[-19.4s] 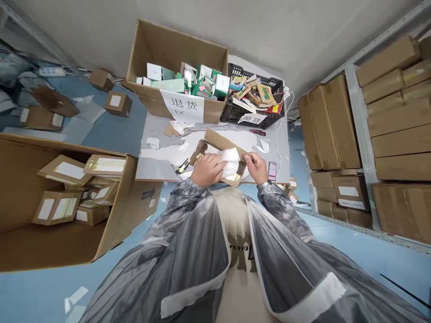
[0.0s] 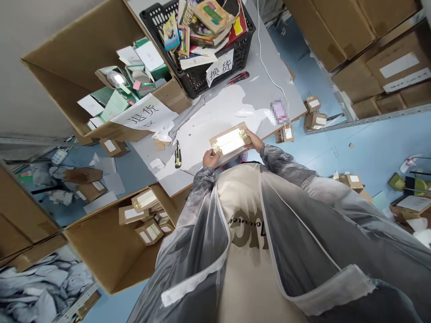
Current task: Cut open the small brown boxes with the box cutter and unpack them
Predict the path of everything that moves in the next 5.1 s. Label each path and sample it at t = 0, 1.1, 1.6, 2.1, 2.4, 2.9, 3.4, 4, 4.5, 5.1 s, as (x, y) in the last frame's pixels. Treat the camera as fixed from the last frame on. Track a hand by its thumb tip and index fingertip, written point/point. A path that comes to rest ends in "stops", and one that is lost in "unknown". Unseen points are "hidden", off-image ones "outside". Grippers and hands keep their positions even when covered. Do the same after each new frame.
small taped brown box with white labels: (230, 143) (215, 140) (215, 140) (217, 143) (218, 141) (228, 147) (224, 145) (236, 135) stops
black and yellow box cutter: (178, 155) (178, 155) (178, 155) (178, 155) (178, 155) (178, 154) (188, 154) (220, 143) (213, 144) (212, 147)
left hand: (221, 150)/(217, 154) (205, 150)/(196, 141) (181, 150)/(196, 146) unknown
right hand: (240, 127)/(239, 134) (241, 128)/(233, 135) (237, 125)/(227, 132) (239, 127)/(230, 142) (229, 143)/(233, 140) (238, 148)/(239, 145) (234, 144)/(238, 140) (247, 128)/(246, 126) (270, 125)/(269, 123) (264, 123)/(262, 122)

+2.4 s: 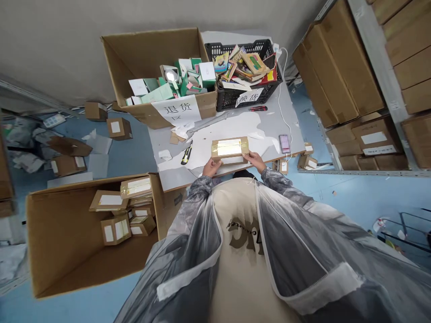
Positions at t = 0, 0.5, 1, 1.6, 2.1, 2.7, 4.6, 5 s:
small taped brown box with white labels: (230, 150) (235, 159) (232, 156) (245, 151) (243, 152) (243, 152) hidden (238, 153)
black and yellow box cutter: (187, 154) (188, 152) (196, 155) (228, 153) (222, 152) (220, 155) (232, 158) (230, 159)
left hand: (223, 160)/(219, 157) (204, 153)/(200, 154) (199, 160)/(198, 161) (235, 154)/(231, 157) (231, 155)/(228, 157) (231, 154)/(228, 158) (233, 161)/(232, 158) (232, 161)/(230, 157)
right hand: (241, 153)/(243, 153) (244, 161)/(245, 160) (242, 157)/(244, 156) (256, 147)/(255, 147) (274, 151)/(273, 150) (270, 148)/(268, 147) unknown

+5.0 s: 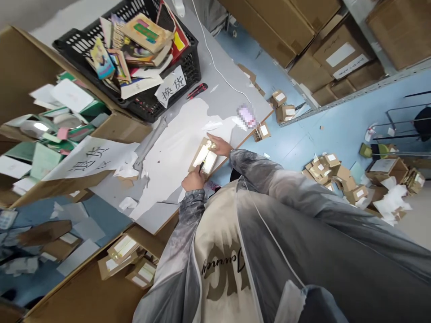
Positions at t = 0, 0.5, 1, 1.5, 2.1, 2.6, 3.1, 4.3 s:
small taped brown box with white labels: (205, 157) (206, 154) (211, 138) (212, 139) (217, 137) (218, 132) (220, 134) hidden
black and yellow box cutter: (200, 170) (203, 162) (210, 150) (209, 151) (208, 162) (204, 166) (206, 160) hidden
left hand: (202, 172)/(198, 168) (205, 162)/(198, 162) (214, 151)/(206, 151) (212, 152)/(205, 150) (210, 160)/(205, 162) (206, 167)/(205, 165) (205, 159)/(206, 160) unknown
right hand: (207, 150)/(204, 136) (213, 147)/(204, 136) (214, 125)/(209, 128) (218, 129)/(208, 125) (215, 118)/(218, 123) (223, 110)/(221, 102) (219, 146)/(217, 139) unknown

